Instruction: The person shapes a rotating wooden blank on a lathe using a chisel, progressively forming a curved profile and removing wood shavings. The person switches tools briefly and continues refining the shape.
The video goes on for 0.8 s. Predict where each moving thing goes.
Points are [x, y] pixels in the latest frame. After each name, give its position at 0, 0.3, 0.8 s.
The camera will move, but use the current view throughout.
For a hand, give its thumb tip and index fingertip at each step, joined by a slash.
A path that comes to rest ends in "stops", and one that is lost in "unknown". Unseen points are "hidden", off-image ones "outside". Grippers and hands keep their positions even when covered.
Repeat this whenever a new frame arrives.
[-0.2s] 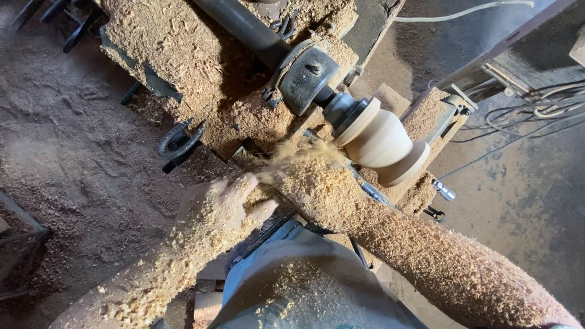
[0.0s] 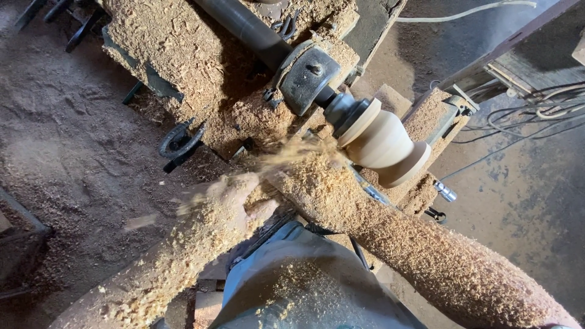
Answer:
wood-turning chisel: [267, 190] [267, 191] [271, 205]
left hand: [259, 208]/[253, 192] [273, 206]/[254, 189] [279, 211]/[265, 200]
right hand: [341, 184]/[333, 162] [287, 177]/[274, 166] [303, 175]/[281, 180]

